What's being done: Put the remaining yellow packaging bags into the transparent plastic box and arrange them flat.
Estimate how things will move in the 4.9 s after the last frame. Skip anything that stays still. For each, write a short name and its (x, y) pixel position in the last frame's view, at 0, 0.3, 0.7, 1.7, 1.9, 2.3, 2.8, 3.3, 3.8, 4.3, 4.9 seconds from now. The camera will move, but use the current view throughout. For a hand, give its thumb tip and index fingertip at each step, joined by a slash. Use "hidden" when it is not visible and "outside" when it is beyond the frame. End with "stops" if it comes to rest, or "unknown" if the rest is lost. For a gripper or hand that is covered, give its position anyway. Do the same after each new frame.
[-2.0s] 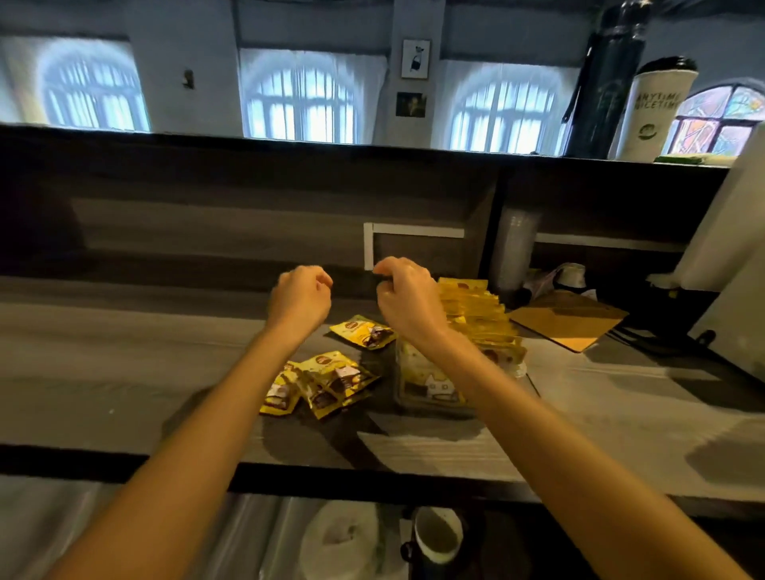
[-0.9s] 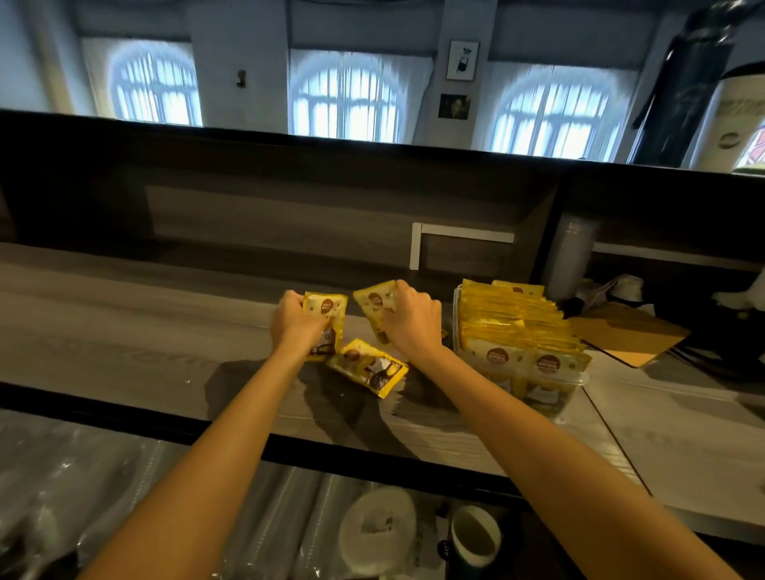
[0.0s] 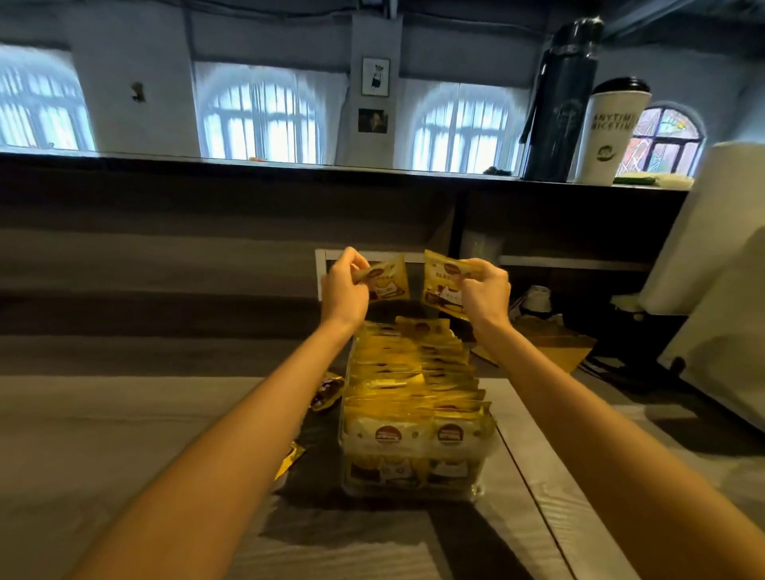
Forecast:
yellow packaging bag: (385, 280) (397, 292) (398, 300) hidden hidden hidden hidden hidden hidden hidden hidden
yellow packaging bag: (447, 285) (445, 291) (433, 296) (417, 324) hidden hidden hidden hidden hidden hidden hidden
yellow packaging bag: (288, 460) (288, 460) (288, 460) (288, 460) (288, 460) (256, 449) (214, 414) (190, 400) (181, 344) (325, 274) (399, 293)
yellow packaging bag: (327, 391) (327, 391) (327, 391) (327, 391) (327, 391) (327, 391) (288, 395) (272, 419) (252, 355) (384, 275) (448, 292)
left hand: (356, 277)/(366, 266) (380, 286)/(382, 279) (391, 296)/(394, 291) (343, 297)/(355, 293) (293, 296)/(305, 287) (220, 450)/(209, 439) (199, 424)/(163, 394) (166, 376)/(163, 371) (145, 333)/(156, 323) (297, 262)/(310, 259) (384, 279)/(396, 276)
right hand: (462, 277)/(456, 263) (461, 285)/(453, 275) (443, 288)/(437, 275) (435, 302)/(417, 287) (372, 289)/(356, 266) (252, 415)/(255, 391) (282, 417)/(291, 414) (277, 416)/(295, 384) (253, 325)/(260, 327) (409, 256)/(402, 266) (468, 280)/(465, 286)

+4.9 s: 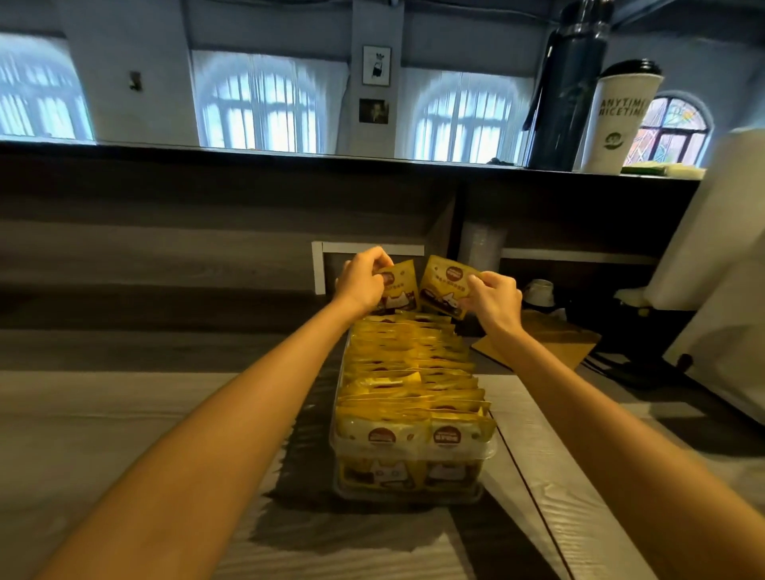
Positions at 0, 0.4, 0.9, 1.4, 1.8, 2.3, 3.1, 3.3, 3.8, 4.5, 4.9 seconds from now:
yellow packaging bag: (397, 287) (393, 287) (387, 309) (385, 318) (390, 313) (396, 314) (379, 306) stops
yellow packaging bag: (447, 286) (444, 285) (423, 302) (418, 314) (418, 316) (419, 318) (421, 305) stops
left hand: (381, 272)/(393, 270) (382, 261)/(396, 257) (381, 306)/(390, 298) (387, 309)/(392, 305) (388, 305)/(395, 283) (389, 312)/(400, 302) (398, 415)/(396, 402) (395, 420)/(401, 402) (382, 416)/(378, 411) (389, 385)/(394, 374) (389, 386)/(396, 379)
right hand: (469, 274)/(466, 279) (464, 265)/(463, 269) (444, 295)/(441, 292) (430, 307)/(436, 312) (430, 299)/(423, 296) (425, 306)/(421, 308) (461, 408)/(443, 398) (454, 435)/(428, 409) (438, 420)/(412, 398) (452, 382)/(431, 366) (441, 369)/(425, 373)

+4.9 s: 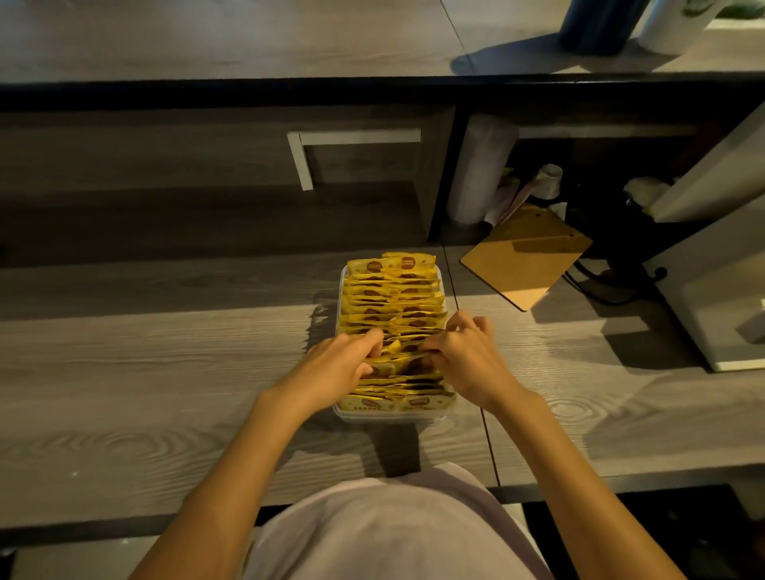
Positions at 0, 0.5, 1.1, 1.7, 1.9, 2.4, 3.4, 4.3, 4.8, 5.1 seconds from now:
left hand: (376, 365)/(382, 357) (374, 335)/(387, 320) (371, 346)/(381, 331) (373, 318)/(380, 295) (373, 319)/(386, 279) (372, 326)/(379, 311) (369, 294)/(376, 279) (358, 257)/(371, 245) (369, 273)/(377, 280) (368, 270)/(380, 274)
right hand: (420, 345)/(408, 337) (433, 336)/(423, 317) (422, 334)/(408, 328) (430, 315)/(424, 302) (424, 314)/(411, 290) (419, 307)/(405, 300) (420, 295)/(410, 279) (426, 263)/(424, 254) (414, 272)/(409, 270) (416, 264)/(413, 268)

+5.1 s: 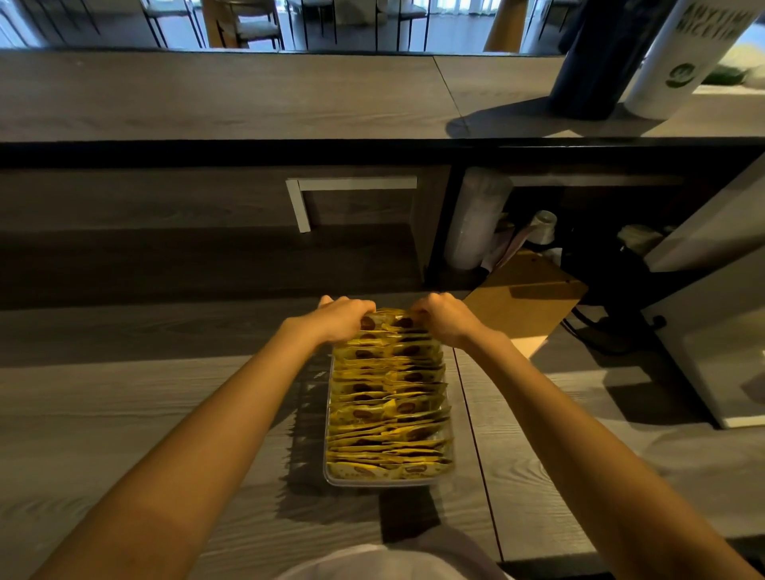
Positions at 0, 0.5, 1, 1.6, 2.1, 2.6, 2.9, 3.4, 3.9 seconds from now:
left hand: (363, 320)/(376, 324) (366, 337)/(370, 305) (376, 329)/(370, 299) (376, 392)/(371, 350) (375, 366)/(371, 328) (375, 453)/(369, 441) (367, 433)/(363, 432) (384, 432)/(381, 370) (394, 492)/(380, 378)
right hand: (412, 314)/(410, 317) (410, 325)/(406, 294) (395, 328)/(400, 299) (401, 393)/(411, 350) (400, 372)/(407, 331) (414, 439)/(410, 419) (417, 414)/(414, 411) (395, 415)/(401, 358) (397, 453)/(413, 366)

